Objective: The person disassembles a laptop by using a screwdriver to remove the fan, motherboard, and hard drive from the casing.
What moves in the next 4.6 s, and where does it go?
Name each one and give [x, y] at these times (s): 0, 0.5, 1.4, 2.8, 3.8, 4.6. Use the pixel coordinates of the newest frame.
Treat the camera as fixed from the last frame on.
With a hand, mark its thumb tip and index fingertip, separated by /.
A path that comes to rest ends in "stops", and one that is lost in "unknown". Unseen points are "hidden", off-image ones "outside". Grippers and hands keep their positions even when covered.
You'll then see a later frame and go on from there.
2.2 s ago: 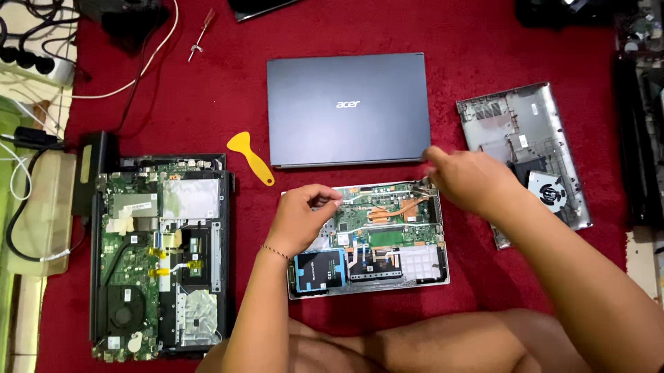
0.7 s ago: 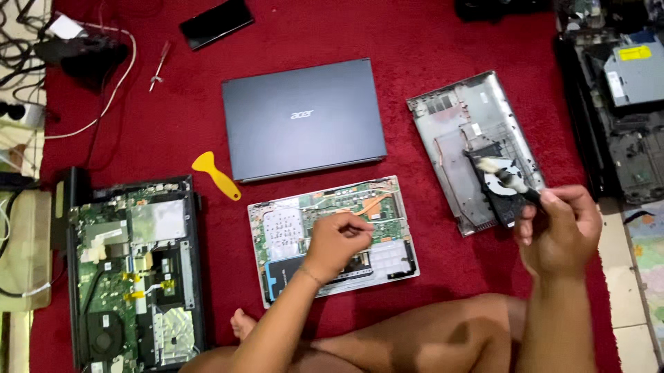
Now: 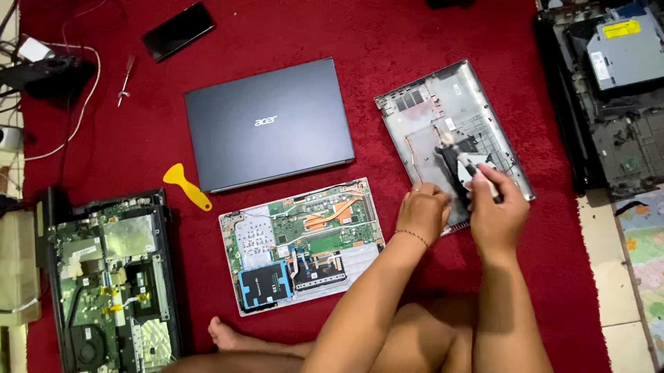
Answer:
black screwdriver wrapped in white tape: [469, 166] [429, 161] [429, 157] [397, 198] stops
left hand: [448, 208]/[447, 203] [342, 307]/[347, 307] [319, 247]/[316, 240] [338, 251]/[332, 226] [336, 246]/[329, 234] [342, 271]/[337, 266]
right hand: [485, 176]/[486, 168] [434, 173]/[439, 161] [437, 170]/[442, 162] [325, 197]/[326, 194] [314, 203]/[320, 201] [359, 287]/[358, 276]

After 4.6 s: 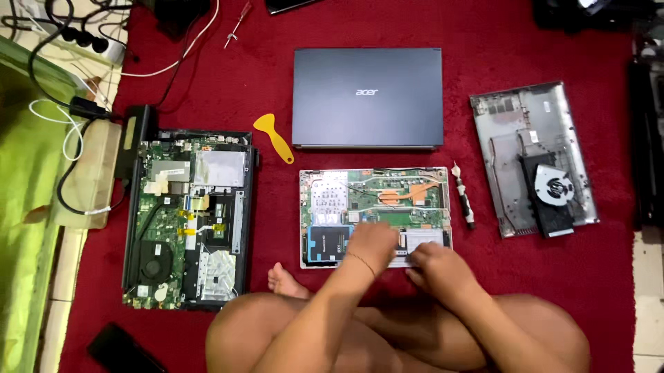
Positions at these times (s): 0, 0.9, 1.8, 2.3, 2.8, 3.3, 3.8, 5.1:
left hand: [392, 249]/[388, 243] [387, 295]/[389, 273] [324, 239]/[304, 228] [332, 255]/[334, 251] [322, 256]/[355, 249] [333, 252]/[351, 247] [324, 212]/[307, 207] [407, 255]/[410, 233]
right hand: [410, 266]/[411, 256] [393, 246]/[395, 245] [441, 237]/[451, 236] [423, 268]/[452, 251] [406, 239]/[405, 238] [413, 228]/[415, 233] [401, 251]/[401, 239] [428, 178]/[433, 179]

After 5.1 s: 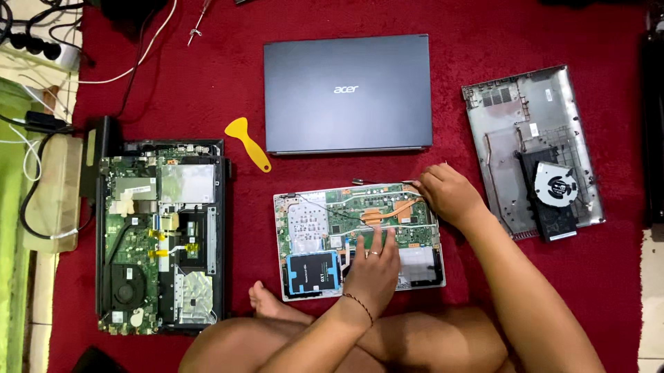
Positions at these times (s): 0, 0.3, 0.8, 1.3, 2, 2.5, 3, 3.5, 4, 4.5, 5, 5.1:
green motherboard with copper heat pipe: [381, 216] [381, 216] [381, 216] [381, 216] [381, 216] [381, 216] [381, 216] [381, 216] [381, 216] [386, 229] stops
left hand: [395, 267]/[398, 243] [387, 257]/[386, 247] [341, 244]/[329, 237] [346, 233]/[329, 221] [391, 261]/[391, 251] [383, 250]/[385, 245] [386, 251]/[384, 244] [377, 231]/[372, 221] [341, 224]/[324, 215] [353, 241]/[341, 227] [354, 224]/[336, 201] [351, 224]/[338, 198]
right hand: [415, 184]/[421, 184] [416, 181]/[423, 182] [402, 269]/[398, 253] [438, 247]/[438, 241] [423, 241]/[425, 244] [420, 250]/[431, 244] [422, 250]/[428, 244] [423, 246]/[431, 247] [446, 232]/[449, 229] [426, 228]/[436, 207] [421, 220]/[434, 209] [422, 220]/[433, 209]

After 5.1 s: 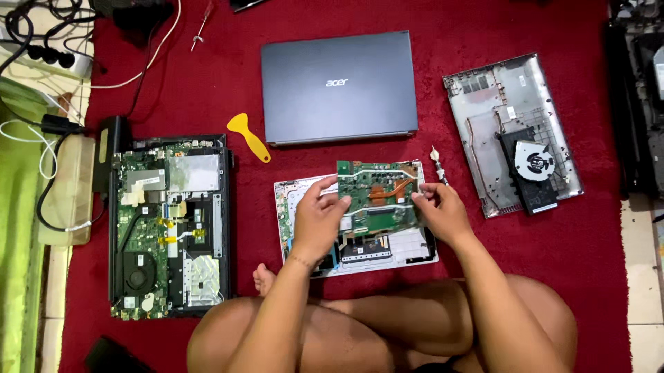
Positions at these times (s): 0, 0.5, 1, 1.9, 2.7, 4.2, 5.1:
green motherboard with copper heat pipe: [380, 197] [401, 181] [386, 203] [383, 219] [378, 189] [378, 187] [348, 193]
left hand: [347, 201]/[334, 180] [314, 189]/[298, 162] [285, 202]/[266, 193] [298, 204]/[296, 183] [326, 188]/[322, 187] [303, 194]/[303, 163] [327, 208]/[299, 215]
right hand: [414, 200]/[424, 191] [448, 185]/[446, 181] [438, 189]/[441, 192] [441, 213]/[453, 205] [441, 182]/[434, 175] [455, 192]/[472, 157] [396, 218]/[386, 203]

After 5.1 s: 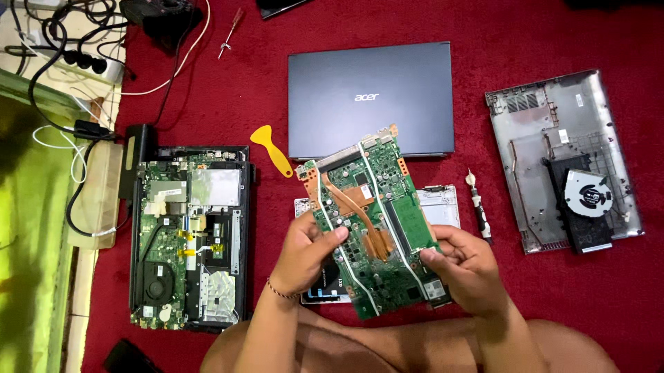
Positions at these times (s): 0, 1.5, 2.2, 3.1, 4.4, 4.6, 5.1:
silver opened laptop chassis: [348, 267] [348, 267] [348, 267] [378, 251] [378, 250] stops
green motherboard with copper heat pipe: [371, 223] [402, 208] [374, 230] [375, 235] stops
silver laptop cooling fan: [587, 194] [587, 194] [587, 194] [587, 194] [570, 186] [483, 198] [416, 299]
left hand: [348, 236]/[318, 241] [308, 221]/[313, 206] [324, 230]/[320, 226] [307, 240]/[296, 234] [300, 239]/[297, 235] [305, 238]/[296, 233] [310, 238]/[298, 230]
right hand: [423, 253]/[413, 234] [473, 221]/[468, 216] [416, 236]/[424, 220] [450, 236]/[462, 225] [555, 195]/[588, 188] [483, 208]/[511, 194] [426, 315]/[425, 291]

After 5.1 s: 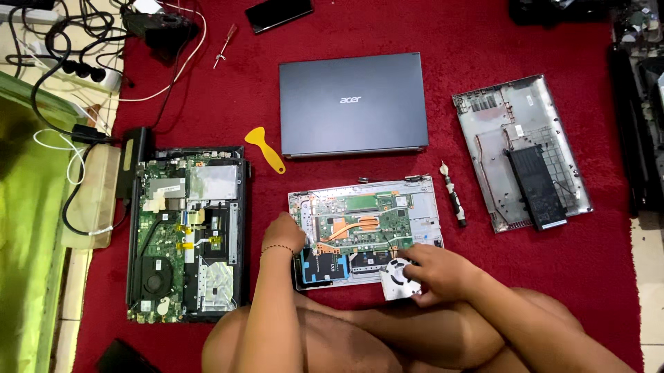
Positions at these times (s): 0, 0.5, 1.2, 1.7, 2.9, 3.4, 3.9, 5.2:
silver opened laptop chassis: [365, 232] [367, 231] [365, 234] [432, 178] [535, 156] [578, 187] hidden hidden
silver laptop cooling fan: [400, 279] [400, 266] [389, 254] [389, 254] [389, 254] hidden hidden hidden
black opened laptop: [188, 235] [188, 235] [188, 235] [188, 235] [188, 235] [188, 235] [286, 154] [231, 198]
left hand: [300, 233]/[288, 227] [301, 233]/[288, 227] [293, 229]/[285, 230] [339, 140]/[331, 135] [497, 98]/[507, 82] [426, 147]/[427, 129] [234, 212]/[206, 194] [235, 286]/[229, 278]
right hand: [411, 296]/[409, 273] [408, 285]/[406, 258] [436, 236]/[436, 225] [492, 230]/[494, 216] [530, 232]/[536, 237] [518, 228]/[514, 227] [378, 135]/[383, 122] [238, 116]/[264, 125]

